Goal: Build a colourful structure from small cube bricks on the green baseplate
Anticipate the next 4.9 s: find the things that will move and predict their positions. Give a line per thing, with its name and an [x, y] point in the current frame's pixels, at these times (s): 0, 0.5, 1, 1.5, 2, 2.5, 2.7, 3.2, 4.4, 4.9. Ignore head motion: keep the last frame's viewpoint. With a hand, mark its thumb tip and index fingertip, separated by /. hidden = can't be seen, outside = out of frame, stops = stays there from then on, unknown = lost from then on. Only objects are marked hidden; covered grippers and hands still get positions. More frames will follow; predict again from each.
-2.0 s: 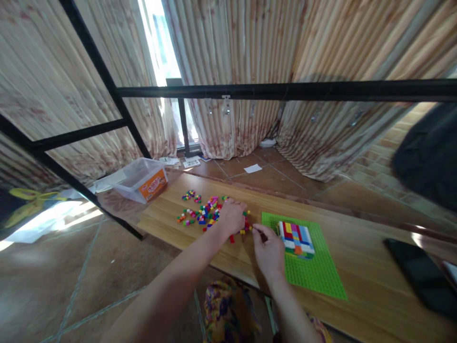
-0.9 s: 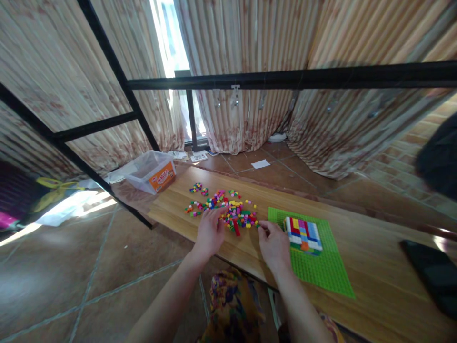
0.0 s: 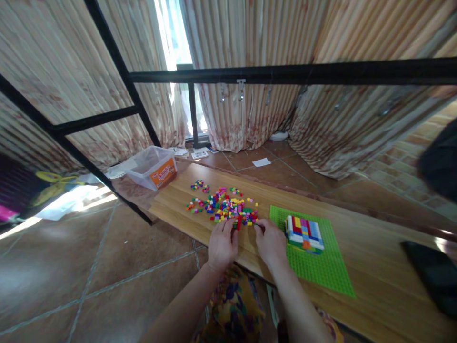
small light blue brick: [254, 224] [275, 233] [325, 248] [314, 243] [314, 243] [312, 241] [311, 240] hidden hidden hidden
right hand: [260, 226]/[256, 225] [279, 237]/[270, 232] [330, 253]/[323, 247] [317, 247]/[311, 245] [319, 246]/[314, 245] [318, 240]/[327, 234] [315, 240]/[320, 233] [322, 239]/[323, 234] [251, 225]/[251, 227] [250, 227]/[246, 227]

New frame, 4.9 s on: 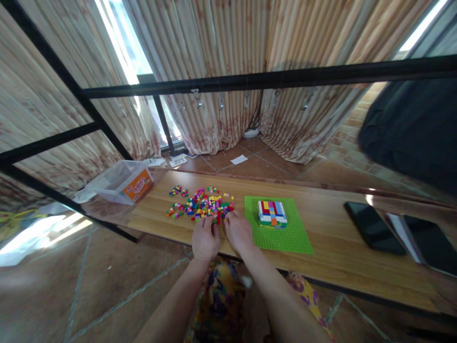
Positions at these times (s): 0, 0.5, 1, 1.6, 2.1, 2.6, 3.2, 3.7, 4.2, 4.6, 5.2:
small yellow brick: hidden [236, 222] [272, 215] [285, 223] [281, 222] stops
left hand: [215, 225]/[216, 219] [214, 225]/[216, 219] [214, 225]/[216, 219] [215, 226]/[216, 220] [215, 226]/[216, 220] [215, 226]/[216, 220] [215, 226]/[216, 220] [215, 228]/[216, 221] [215, 225]/[217, 220] [216, 226]/[219, 220] [224, 231]/[223, 229]
right hand: [227, 220]/[224, 220] [237, 217]/[232, 218] [277, 217]/[274, 211] [287, 223]/[283, 222] [281, 223]/[280, 222] [280, 224]/[283, 222] [303, 216]/[307, 215] [235, 229]/[232, 228] [222, 226]/[216, 224] [223, 224]/[216, 220] [224, 227]/[222, 227]

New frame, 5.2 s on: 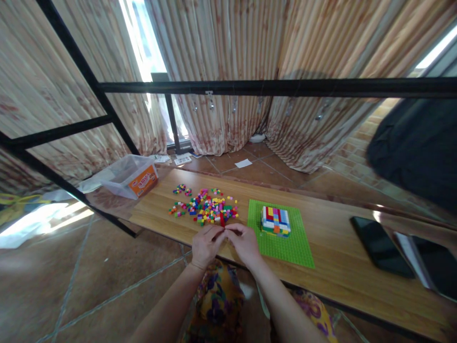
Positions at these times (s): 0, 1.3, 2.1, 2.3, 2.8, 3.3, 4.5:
small dark blue brick: [224, 230] [290, 232] [288, 231] hidden hidden hidden hidden
small cube brick: hidden hidden hidden hidden hidden [227, 222] [274, 228]
right hand: [226, 230]/[223, 229] [290, 230]/[290, 231] [289, 229]/[291, 233] [309, 224]/[305, 232] [255, 224]/[253, 226] [229, 223]/[226, 222] [278, 228]/[276, 225]

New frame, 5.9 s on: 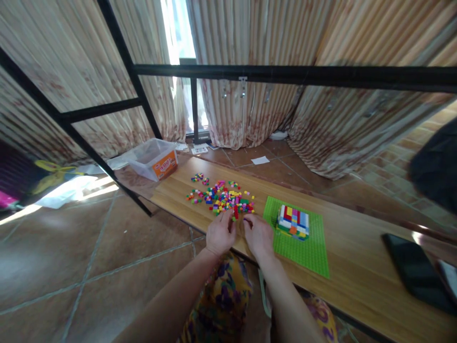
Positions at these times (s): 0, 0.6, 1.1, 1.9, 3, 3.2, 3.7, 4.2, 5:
small pale brick: hidden hidden [245, 213] [291, 228] [289, 228] [292, 228] hidden hidden hidden
left hand: [232, 225]/[234, 212] [234, 224]/[234, 211] [235, 224]/[235, 212] [234, 222]/[234, 213] [235, 224]/[235, 213] [235, 222]/[235, 213] [231, 213]/[234, 208] [230, 194]/[236, 193] [275, 224]/[278, 223]
right hand: [248, 222]/[242, 220] [258, 215]/[254, 213] [247, 213]/[243, 212] [293, 228]/[288, 227] [291, 232]/[286, 230] [296, 231]/[291, 227] [310, 226]/[305, 221] [307, 223]/[301, 220] [317, 221]/[309, 217]

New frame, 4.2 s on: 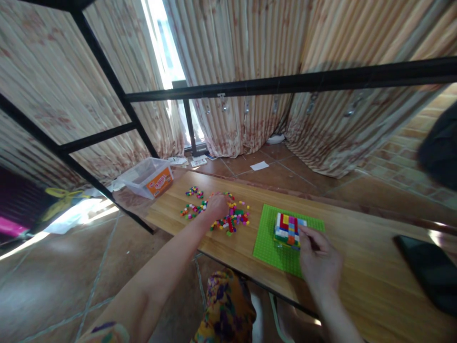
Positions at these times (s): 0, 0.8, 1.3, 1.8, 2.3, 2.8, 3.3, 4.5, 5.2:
small yellow cube brick: hidden [268, 232] [279, 235] [275, 231] [280, 235] stops
left hand: [225, 206]/[231, 204] [270, 236]/[273, 234] [283, 239]/[281, 236] [284, 239]/[279, 233] [279, 240]/[281, 237] [278, 237]/[279, 232] [278, 238]/[280, 235] [263, 237]/[265, 231] [250, 224]/[251, 225]
right hand: [303, 233]/[298, 229] [314, 230]/[306, 225] [318, 229]/[311, 225] [317, 229]/[310, 225] [313, 228]/[307, 223] [314, 229]/[307, 224] [288, 230]/[297, 219] [303, 232]/[314, 222] [304, 227]/[306, 223]

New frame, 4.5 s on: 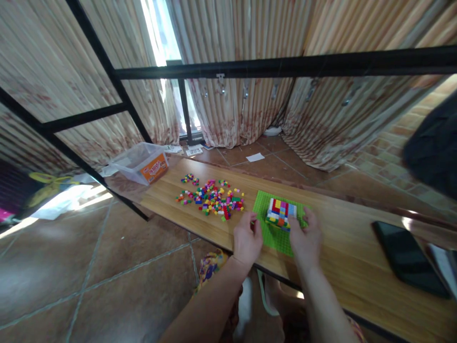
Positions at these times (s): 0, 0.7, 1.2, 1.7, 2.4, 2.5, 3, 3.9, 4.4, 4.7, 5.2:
small green brick: hidden hidden hidden hidden hidden hidden [224, 208] [246, 212] [242, 212] [242, 213] [262, 213]
left hand: [256, 222]/[258, 216] [244, 210]/[244, 211] [246, 212]/[248, 214] [222, 213]/[228, 204] [222, 212]/[222, 202] [214, 212]/[217, 203] [223, 209]/[227, 206] [247, 217]/[245, 212] [241, 213]/[241, 210] [239, 211]/[243, 212] [260, 219]/[263, 209]
right hand: [293, 217]/[304, 208] [294, 213]/[297, 210] [307, 216]/[307, 213] [305, 215]/[306, 214] [300, 215]/[300, 213] [300, 214]/[300, 213] [300, 215]/[301, 214] [250, 215]/[247, 212] [245, 213]/[241, 215] [244, 217]/[236, 214] [306, 214]/[304, 211]

